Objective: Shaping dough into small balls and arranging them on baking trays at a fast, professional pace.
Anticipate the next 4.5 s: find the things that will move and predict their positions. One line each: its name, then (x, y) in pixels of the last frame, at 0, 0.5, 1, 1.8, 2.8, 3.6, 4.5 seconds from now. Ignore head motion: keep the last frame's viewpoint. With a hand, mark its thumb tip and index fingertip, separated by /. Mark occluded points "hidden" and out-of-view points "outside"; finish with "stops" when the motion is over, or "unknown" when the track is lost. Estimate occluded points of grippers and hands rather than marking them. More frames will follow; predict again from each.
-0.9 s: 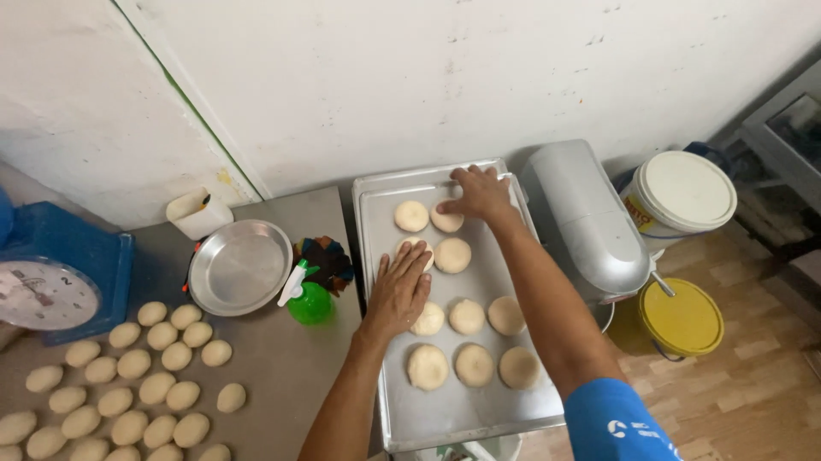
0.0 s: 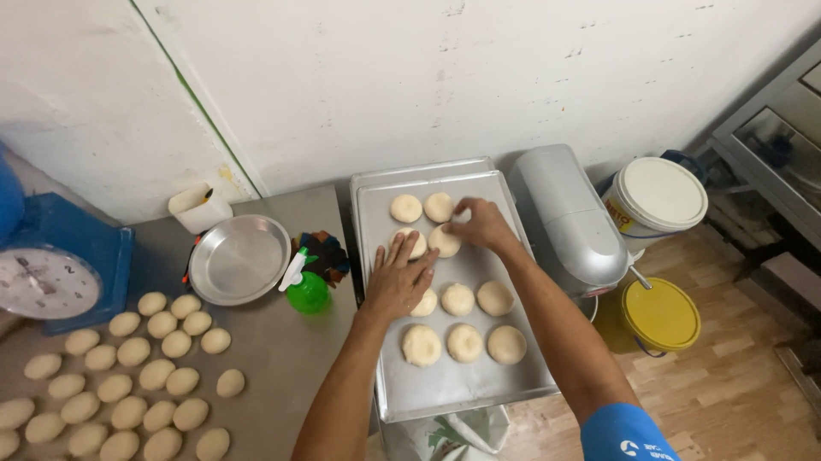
dough ball: (231, 383) (231, 383) hidden hidden (342, 420) outside (326, 435)
dough ball: (191, 414) (191, 414) (223, 438) outside (289, 432) outside (255, 453)
left hand: (432, 272)/(437, 253) (292, 383)/(290, 374) (184, 419)/(161, 398) outside (284, 451)/(281, 418) outside/(281, 447) outside/(239, 445)
right hand: (444, 226)/(456, 218) (335, 325)/(328, 282) (197, 390)/(214, 368) outside (323, 437)/(334, 406) outside (305, 458)/(309, 421)

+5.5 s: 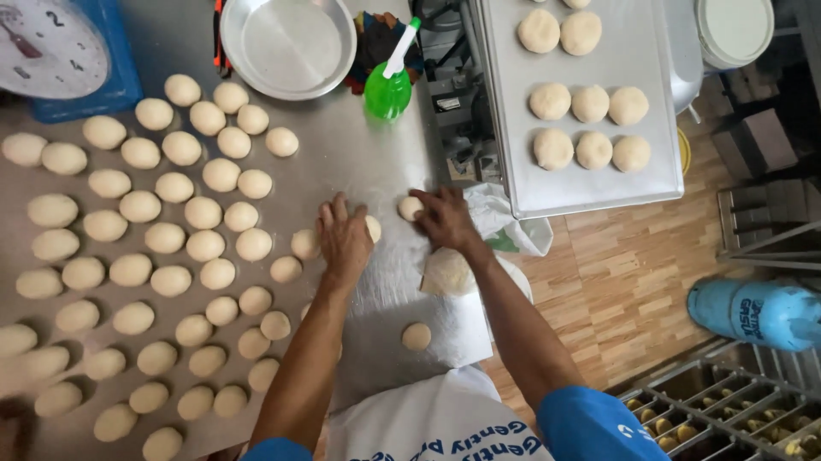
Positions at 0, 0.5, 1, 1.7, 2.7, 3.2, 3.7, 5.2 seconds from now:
metal baking tray: (584, 77) (584, 77) (584, 77) (584, 77) (584, 77) (584, 77) (574, 89) outside
dough ball: (410, 207) (413, 206) (415, 204) (710, 176) outside outside outside outside
dough ball: (368, 229) (365, 228) (363, 227) (527, 77) (621, 34) (618, 32) (618, 32) outside
dough ball: (581, 32) (581, 32) (581, 32) (581, 32) (581, 32) (581, 32) (581, 32) outside
dough ball: (539, 31) (539, 31) (539, 31) (539, 31) (539, 31) (539, 31) (539, 31) outside
left hand: (363, 224)/(364, 209) (383, 172)/(376, 154) (350, 182)/(358, 173) (610, 77)/(614, 44) (732, 67)/(722, 49) (540, 139)/(534, 124) (521, 182)/(505, 183) outside
right hand: (415, 217)/(408, 192) (390, 162)/(406, 133) (420, 188)/(421, 182) (716, 188)/(725, 166) outside outside (687, 163)/(688, 163) outside

